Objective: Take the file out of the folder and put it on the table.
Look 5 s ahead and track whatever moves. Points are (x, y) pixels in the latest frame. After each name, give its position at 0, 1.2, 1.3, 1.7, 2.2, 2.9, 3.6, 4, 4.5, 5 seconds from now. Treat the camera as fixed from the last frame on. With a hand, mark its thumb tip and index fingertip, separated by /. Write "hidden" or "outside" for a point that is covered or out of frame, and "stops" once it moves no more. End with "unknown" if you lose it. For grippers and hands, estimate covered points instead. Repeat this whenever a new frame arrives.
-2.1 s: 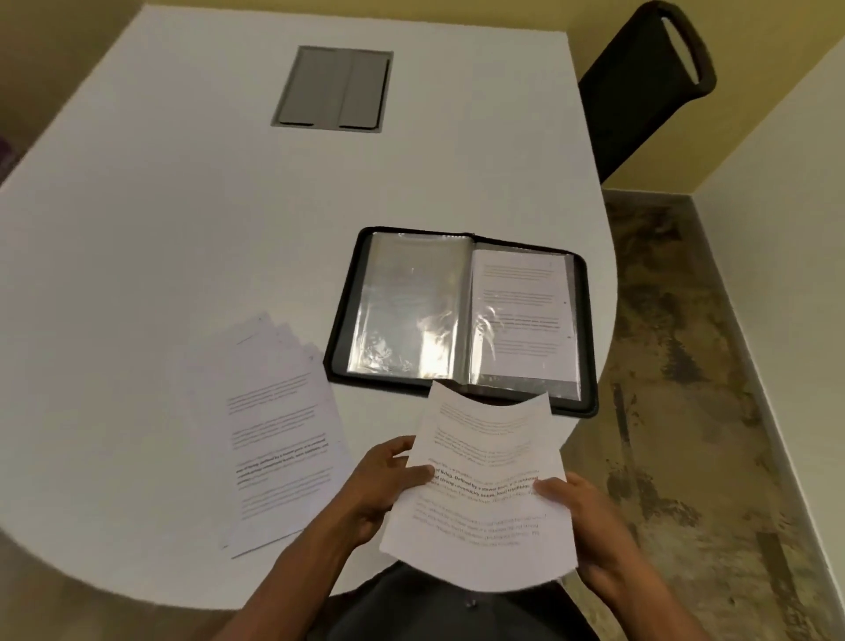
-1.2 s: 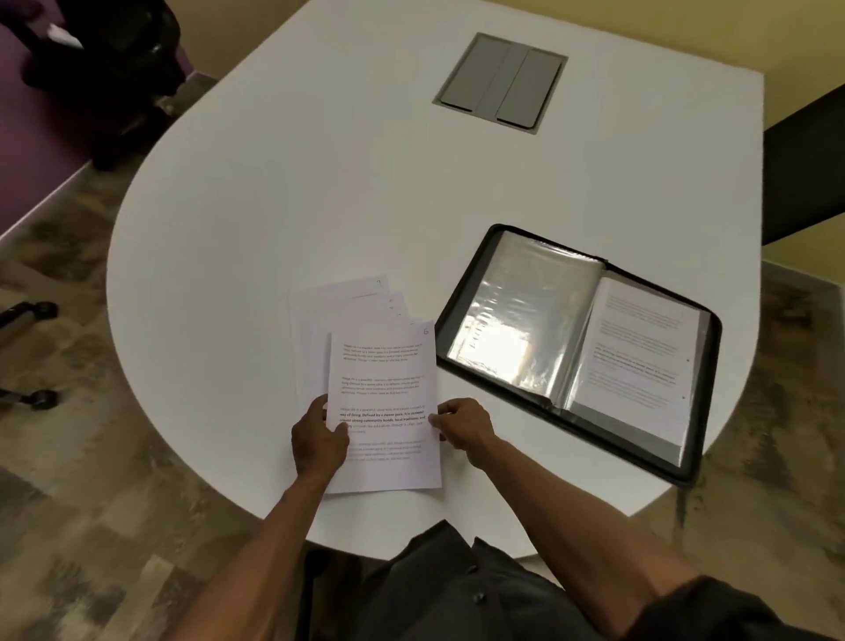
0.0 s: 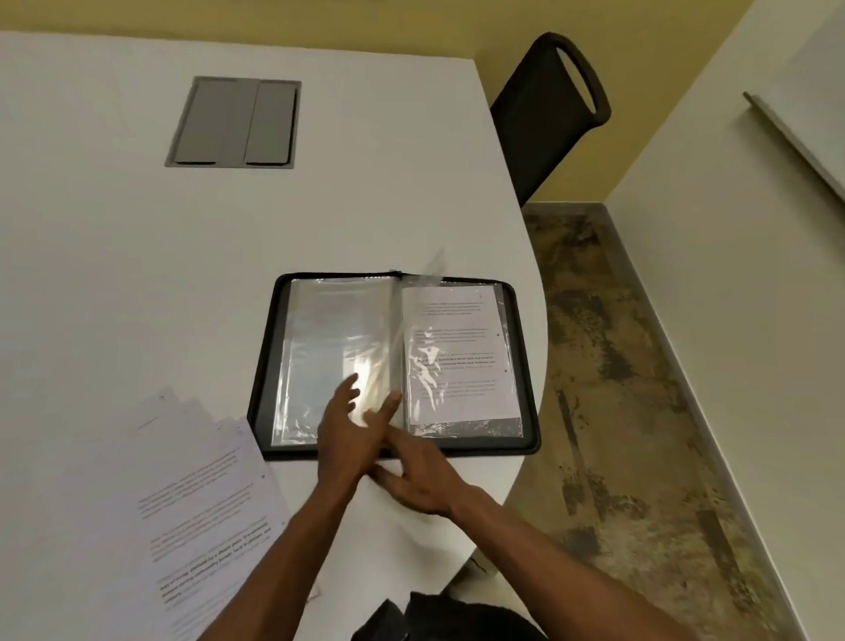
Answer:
printed sheet numbered 1: (459, 354) (460, 338) (461, 338) (464, 342) (461, 344) (456, 381) (466, 467) (435, 551) (305, 597) (211, 566)
clear plastic folder sleeve: (415, 341) (341, 360) stops
left hand: (389, 395)/(355, 376) (477, 410)/(468, 410) (468, 408)/(465, 412) (469, 408)/(462, 399) (467, 397)/(463, 394) (450, 419)/(447, 400) (420, 471)/(386, 446) (384, 545)/(377, 503) (238, 614)/(201, 561) (158, 618)/(119, 575)
right hand: (370, 463)/(370, 418) (474, 400)/(505, 373) (485, 400)/(520, 373) (503, 409)/(526, 381) (457, 445)/(460, 413) (471, 445)/(472, 443) (478, 545)/(476, 543) (496, 540)/(501, 510) (368, 554)/(383, 491) (266, 525)/(263, 502)

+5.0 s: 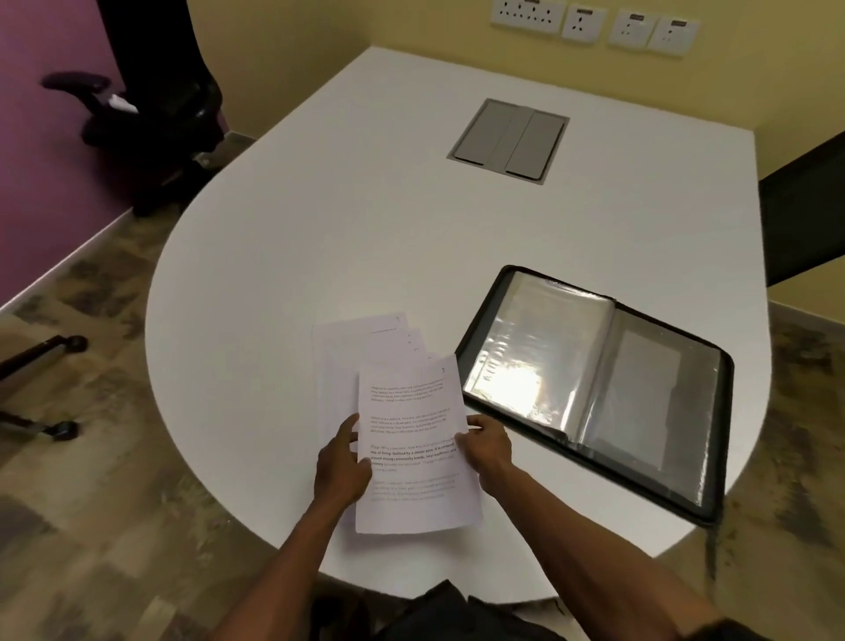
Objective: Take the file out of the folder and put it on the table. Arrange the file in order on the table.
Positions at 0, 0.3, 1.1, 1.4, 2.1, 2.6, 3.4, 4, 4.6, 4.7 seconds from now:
printed sheet numbered 1: (413, 447) (407, 438) (370, 429) (377, 428) (386, 432) (381, 432) (321, 397) (327, 379) (335, 376) (336, 378)
left hand: (371, 460)/(357, 416) (363, 455)/(331, 426) (355, 442)/(318, 422) (359, 443)/(322, 421) (369, 502)/(321, 486) (359, 498)/(316, 475) (334, 324)/(325, 293) (353, 327)/(348, 294) (324, 336)/(292, 319) (312, 355)/(275, 345)
right hand: (458, 441)/(458, 424) (449, 440)/(475, 422) (399, 433)/(416, 410) (425, 445)/(446, 418) (456, 520)/(467, 459) (427, 516)/(437, 451) (330, 427)/(391, 391) (306, 431)/(375, 401) (349, 398)/(397, 379) (362, 377)/(405, 365)

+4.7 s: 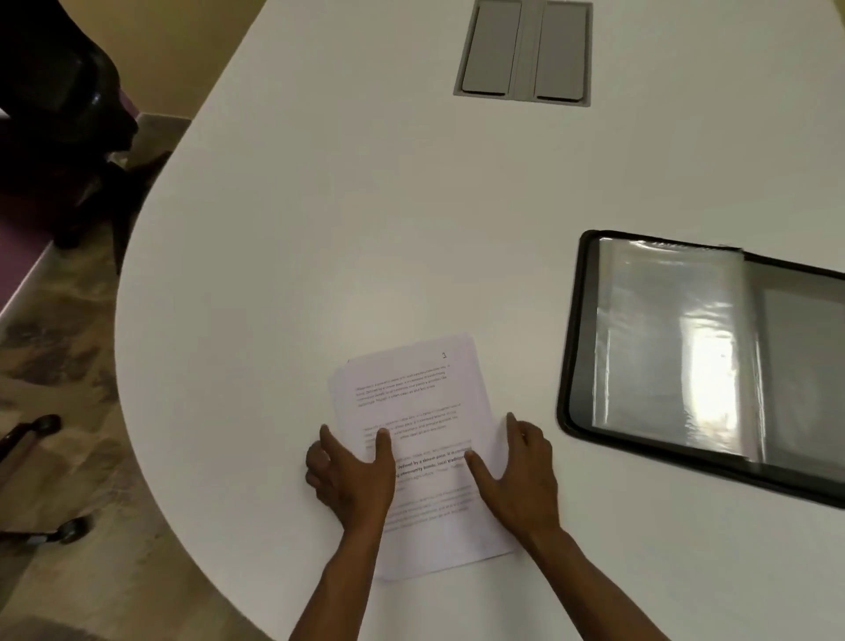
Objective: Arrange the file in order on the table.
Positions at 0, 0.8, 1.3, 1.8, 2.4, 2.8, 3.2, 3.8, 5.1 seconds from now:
printed sheet numbered 6: hidden hidden (265, 345) hidden hidden hidden hidden hidden (399, 448)
printed sheet numbered 1: (425, 456) (399, 432) (237, 241) (191, 129) (218, 129) (205, 119) (195, 109) (191, 101) (247, 166)
left hand: (383, 433)/(324, 428) (353, 415)/(325, 387) (282, 255)/(303, 256) (162, 138)/(164, 112) (208, 146)/(212, 137) (196, 140)/(207, 132) (201, 139)/(202, 126) (206, 139)/(200, 123) (351, 367)/(363, 344)
right hand: (467, 453)/(511, 414) (469, 411)/(473, 408) (298, 234)/(297, 235) (265, 107)/(270, 105) (268, 124)/(291, 118) (243, 146)/(269, 133) (246, 152)/(266, 137) (239, 139)/(266, 118) (401, 442)/(482, 443)

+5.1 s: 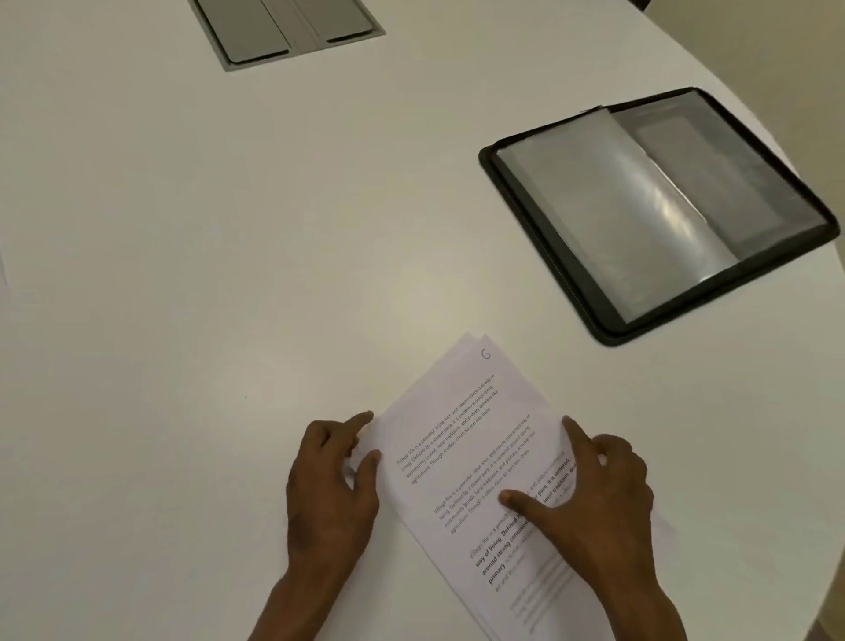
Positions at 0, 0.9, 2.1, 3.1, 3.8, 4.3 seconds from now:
printed sheet numbered 6: (515, 496) (539, 516) (573, 516) (596, 512) (591, 507) (634, 522)
printed sheet numbered 7: hidden (401, 433) (415, 375) (415, 367) stops
printed sheet with handwritten number: hidden hidden (452, 421) (464, 389) (458, 401) (465, 424)
left hand: (374, 455)/(368, 415) (386, 429)/(378, 388) (424, 427)/(406, 385) (435, 429)/(414, 390) (432, 415)/(404, 378) (424, 401)/(390, 358)
right hand: (504, 487)/(571, 415) (595, 458)/(617, 434) (443, 536)/(448, 470) (457, 567)/(467, 501) (417, 571)/(416, 505) (425, 572)/(430, 516)

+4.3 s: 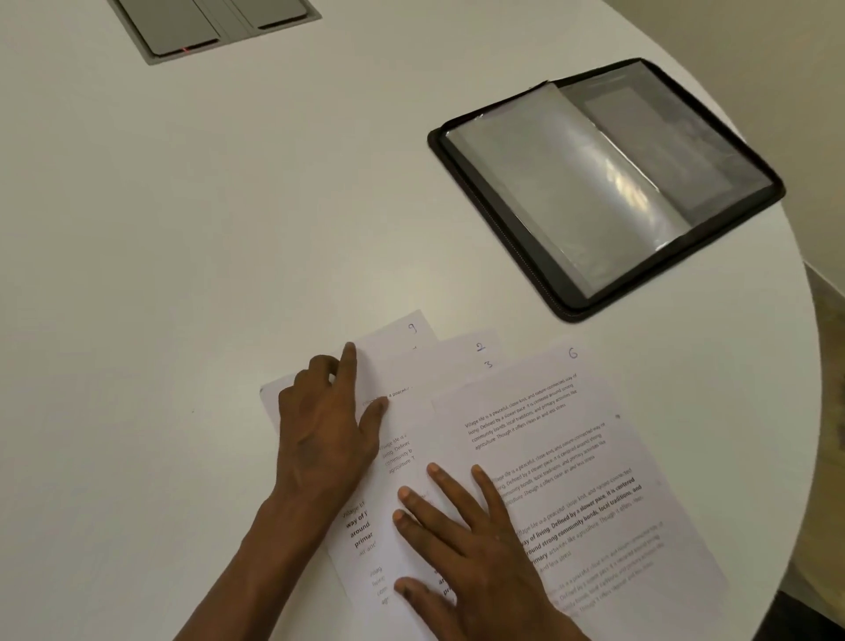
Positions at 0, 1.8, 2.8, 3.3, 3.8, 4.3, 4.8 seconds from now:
printed sheet numbered 2: (422, 370) (250, 334) (489, 437) (398, 411) (83, 349) (3, 239) (35, 223)
left hand: (383, 396)/(347, 355) (139, 177)/(126, 112) (347, 419)/(342, 385) (294, 431)/(271, 391) outside outside outside
right hand: (396, 573)/(400, 515) (404, 398)/(431, 285) (566, 443)/(562, 431) (446, 415)/(446, 398) (125, 336)/(112, 282) (45, 239)/(20, 210) (58, 229)/(52, 195)

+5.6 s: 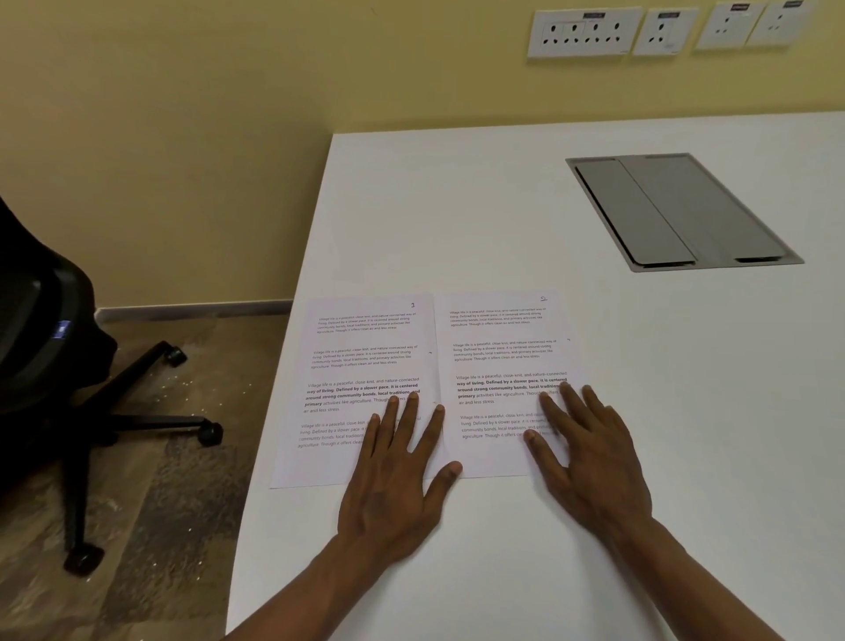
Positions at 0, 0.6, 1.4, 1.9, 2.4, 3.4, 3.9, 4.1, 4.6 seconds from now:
printed sheet numbered 3: hidden hidden outside outside outside outside outside outside (751, 437)
left hand: (451, 462)/(435, 404) (454, 464)/(440, 405) outside outside outside outside outside (818, 639)/(758, 555) (707, 509)/(707, 392)
right hand: (535, 433)/(546, 398) (558, 423)/(567, 386) outside outside outside outside outside outside outside

